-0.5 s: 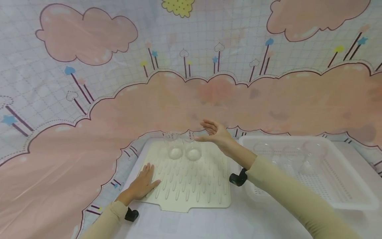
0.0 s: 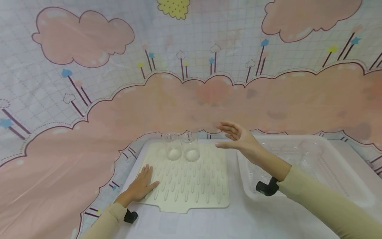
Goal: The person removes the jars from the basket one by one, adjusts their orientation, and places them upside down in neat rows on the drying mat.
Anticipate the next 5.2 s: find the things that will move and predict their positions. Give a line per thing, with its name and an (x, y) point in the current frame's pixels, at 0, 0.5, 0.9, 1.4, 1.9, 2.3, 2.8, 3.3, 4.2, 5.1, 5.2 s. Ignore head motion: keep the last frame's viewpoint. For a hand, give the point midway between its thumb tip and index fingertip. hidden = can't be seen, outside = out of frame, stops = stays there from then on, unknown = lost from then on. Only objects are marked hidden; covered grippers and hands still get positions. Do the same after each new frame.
clear plastic jar: (263, 175) (263, 175) (263, 175) (263, 175) (263, 175) (263, 175) (265, 175) (266, 175) (273, 165) (273, 157) (272, 156)
right hand: (215, 133) (249, 140) (267, 149) (272, 163) (267, 173) (263, 174) (258, 175) (257, 175) (265, 164) (269, 155) (268, 154)

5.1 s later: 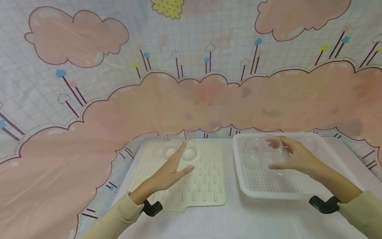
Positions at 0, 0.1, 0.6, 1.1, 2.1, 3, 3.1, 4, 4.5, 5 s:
clear plastic jar: (267, 154) (266, 153) (261, 150) (251, 150) (239, 153) (244, 149) (244, 149) (245, 149) (244, 148) (244, 145)
left hand: (185, 153) (190, 152) (209, 148) (225, 144) (231, 150) (224, 147) (224, 147) (223, 147) (221, 146) (208, 143)
right hand: (263, 152) (262, 152) (255, 151) (246, 152) (234, 155) (252, 139) (254, 140) (251, 145) (249, 143) (249, 138)

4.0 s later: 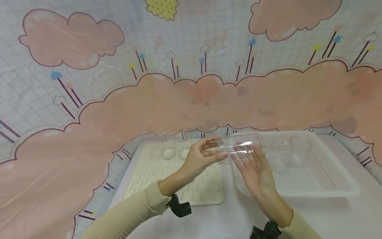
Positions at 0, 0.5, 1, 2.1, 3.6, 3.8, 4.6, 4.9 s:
clear plastic jar: (241, 148) (239, 147) (239, 144) (227, 133) (216, 132) (212, 133) (207, 141) (206, 141)
left hand: (219, 146) (217, 146) (204, 142) (159, 155) (148, 171) (148, 171) unknown
right hand: (246, 144) (245, 142) (245, 138) (232, 124) (215, 122) (209, 125) (202, 135) (201, 135)

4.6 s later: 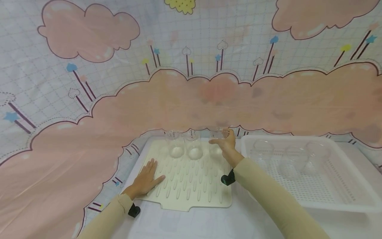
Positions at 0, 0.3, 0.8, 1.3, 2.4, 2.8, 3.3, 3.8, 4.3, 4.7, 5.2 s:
right hand: (212, 135) (211, 136) (208, 138) (209, 136) (234, 114) (258, 111) (296, 114) (319, 126) (321, 140) (317, 144) (314, 150)

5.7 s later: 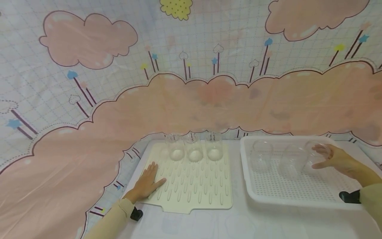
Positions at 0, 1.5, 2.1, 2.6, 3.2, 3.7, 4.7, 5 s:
clear plastic jar: (315, 158) hidden (330, 139) (339, 133) (332, 128) (311, 124) (276, 132) (265, 135)

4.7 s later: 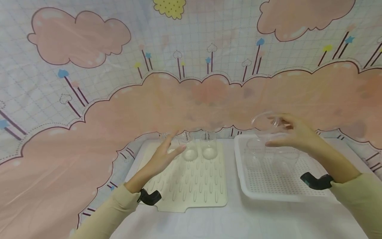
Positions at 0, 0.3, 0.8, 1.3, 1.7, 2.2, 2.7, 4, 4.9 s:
clear plastic jar: (268, 129) (257, 132) (245, 141) (235, 149) (233, 153) (232, 153) (239, 148) (240, 146) (234, 142)
left hand: (178, 137) (189, 138) (209, 141) (220, 146) (222, 150) (221, 152) (218, 148) (217, 144) (198, 140)
right hand: (262, 130) (254, 133) (242, 142) (232, 151) (230, 154) (228, 155) (240, 134) (240, 139) (236, 135)

